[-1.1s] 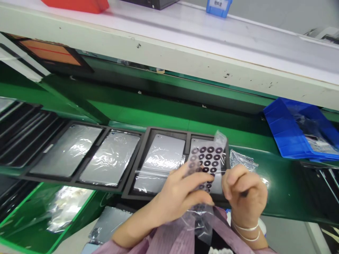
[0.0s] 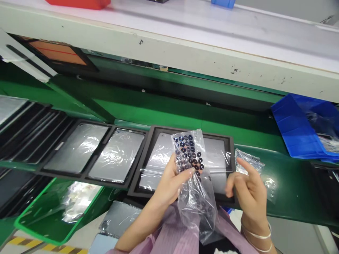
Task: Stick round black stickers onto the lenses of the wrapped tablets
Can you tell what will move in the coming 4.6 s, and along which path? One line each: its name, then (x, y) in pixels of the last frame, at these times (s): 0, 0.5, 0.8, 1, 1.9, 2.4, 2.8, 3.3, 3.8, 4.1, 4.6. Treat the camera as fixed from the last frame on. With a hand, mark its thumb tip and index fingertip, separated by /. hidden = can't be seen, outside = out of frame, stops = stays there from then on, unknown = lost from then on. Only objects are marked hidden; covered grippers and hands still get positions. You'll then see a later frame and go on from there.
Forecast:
clear sheet of round black stickers: (193, 176) (190, 178) (191, 180) (191, 179) (184, 172) (182, 167) (174, 162) (167, 161) (168, 162) (168, 161) (163, 170)
round black sticker: hidden hidden hidden hidden hidden (189, 159) (202, 138) (199, 141) stops
left hand: (196, 169)/(188, 157) (198, 177)/(188, 161) (201, 180)/(191, 157) (200, 179)/(189, 156) (189, 166)/(180, 155) (189, 162)/(181, 154) (180, 157)/(172, 152) (173, 156)/(166, 153) (174, 157)/(167, 153) (173, 156)/(166, 152) (167, 163)/(160, 157)
right hand: (238, 178)/(231, 169) (204, 181)/(200, 174) (207, 179)/(201, 174) (206, 180)/(201, 174) (194, 166)/(190, 165) (193, 161)/(187, 161) (201, 138)/(200, 140) (201, 141)/(198, 141) (200, 140)/(198, 141) (201, 142)/(197, 141) (204, 143)/(197, 141)

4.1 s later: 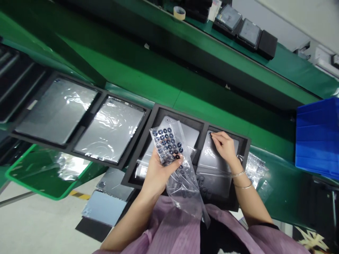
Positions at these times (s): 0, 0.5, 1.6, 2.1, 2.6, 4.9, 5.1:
clear sheet of round black stickers: (175, 164) (174, 164) (157, 159) (138, 150) (140, 149) (255, 175) (255, 175)
small clear sheet of oval lens covers: (207, 189) (207, 189) (207, 189) (207, 189) (207, 189) (207, 189) (200, 184)
round black sticker: hidden hidden (150, 146) (166, 121) (167, 122) (167, 119) (167, 119)
left hand: (184, 159)/(173, 150) (176, 173)/(166, 159) (140, 155)/(133, 144) (121, 138)/(114, 134) (122, 138)/(115, 133) (196, 186)/(196, 178) (193, 188)/(198, 180)
right hand: (214, 139)/(209, 135) (218, 141)/(209, 136) (155, 147)/(150, 149) (169, 124)/(166, 125) (170, 124)/(167, 124) (264, 189)/(268, 192) (264, 187)/(267, 183)

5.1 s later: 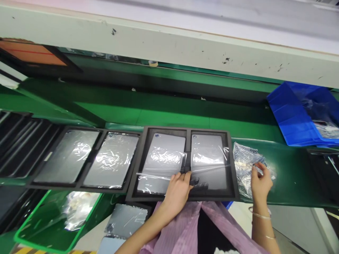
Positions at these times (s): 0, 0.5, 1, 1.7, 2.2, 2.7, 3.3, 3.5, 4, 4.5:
small clear sheet of oval lens covers: (197, 183) (189, 182) (191, 178) (189, 170) (196, 176) (201, 175) (197, 151) (198, 154) (199, 156) (199, 157)
left hand: (189, 186)/(192, 178) (188, 178)/(189, 181) (189, 178)/(193, 179) (182, 172)/(186, 173) (184, 177)/(191, 179) (189, 176)/(194, 180) (193, 150)/(192, 149) (192, 146)/(192, 144) (194, 147)/(193, 144) (195, 147)/(194, 145)
right hand: (254, 168)/(258, 165) (196, 180)/(190, 173) (195, 178)/(188, 174) (200, 153)/(198, 156) (200, 133)/(202, 135) (198, 139)/(195, 138) (200, 139)/(196, 138) (200, 140)/(196, 138) (201, 141)/(196, 139) (204, 141)/(197, 135)

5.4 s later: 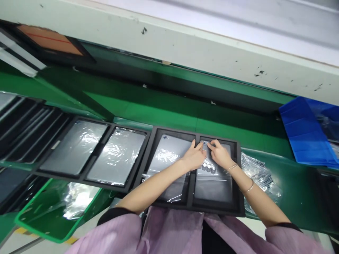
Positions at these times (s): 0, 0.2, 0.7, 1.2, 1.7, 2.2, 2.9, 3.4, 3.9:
small clear sheet of oval lens covers: (209, 167) (208, 167) (193, 161) (165, 168) (160, 161) (157, 162) hidden hidden hidden
left hand: (202, 157)/(203, 153) (203, 157)/(205, 155) (184, 165)/(188, 172) (167, 177)/(168, 177) (155, 160)/(157, 158) (153, 154)/(159, 152) (162, 150)/(162, 146) (162, 150)/(163, 149) (162, 149)/(167, 143)
right hand: (214, 150)/(207, 145) (209, 149)/(206, 147) (189, 176)/(184, 172) (169, 176)/(164, 169) (168, 150)/(165, 151) (165, 141)/(162, 140) (166, 143)/(164, 141) (166, 143)/(163, 141) (170, 147)/(165, 142)

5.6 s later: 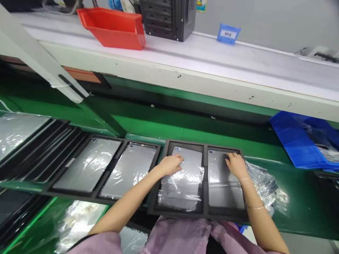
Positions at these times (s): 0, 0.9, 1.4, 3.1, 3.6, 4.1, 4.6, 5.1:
small clear sheet of oval lens covers: hidden hidden hidden hidden hidden hidden (195, 182) (273, 191)
black foam tray with two tablets: (205, 179) (206, 181) (203, 181) (100, 176) (103, 175) (98, 174) (104, 167) (104, 167)
clear protective tablet film: (225, 181) (126, 171) stops
clear protective tablet film: (181, 183) (181, 182) (179, 182) (79, 167) stops
right hand: (227, 159)/(225, 156) (238, 151)/(237, 147) (241, 169)/(244, 165) (155, 166)/(159, 156) (142, 167)/(146, 165) (144, 168)/(150, 158) (205, 181)/(204, 186) (271, 187)/(264, 190)

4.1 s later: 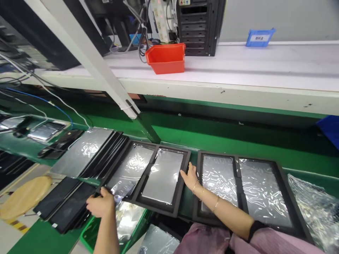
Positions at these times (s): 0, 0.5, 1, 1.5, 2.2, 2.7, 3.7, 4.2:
small clear sheet of oval lens covers: hidden (236, 192) outside hidden hidden hidden hidden hidden
clear protective tablet film: (264, 192) (264, 192) (264, 188) (266, 187) (276, 206) (270, 199) (273, 196) (273, 196)
clear protective tablet film: (219, 182) (219, 182) (219, 182) (219, 182) (219, 182) (219, 182) (222, 182) (226, 184)
right hand: (182, 172)/(185, 163) (248, 193)/(247, 198) (338, 211)/(325, 212) (294, 178)/(291, 176) (290, 196)/(282, 194) (279, 194)/(273, 185) (238, 177)/(234, 173) (235, 178)/(233, 172)

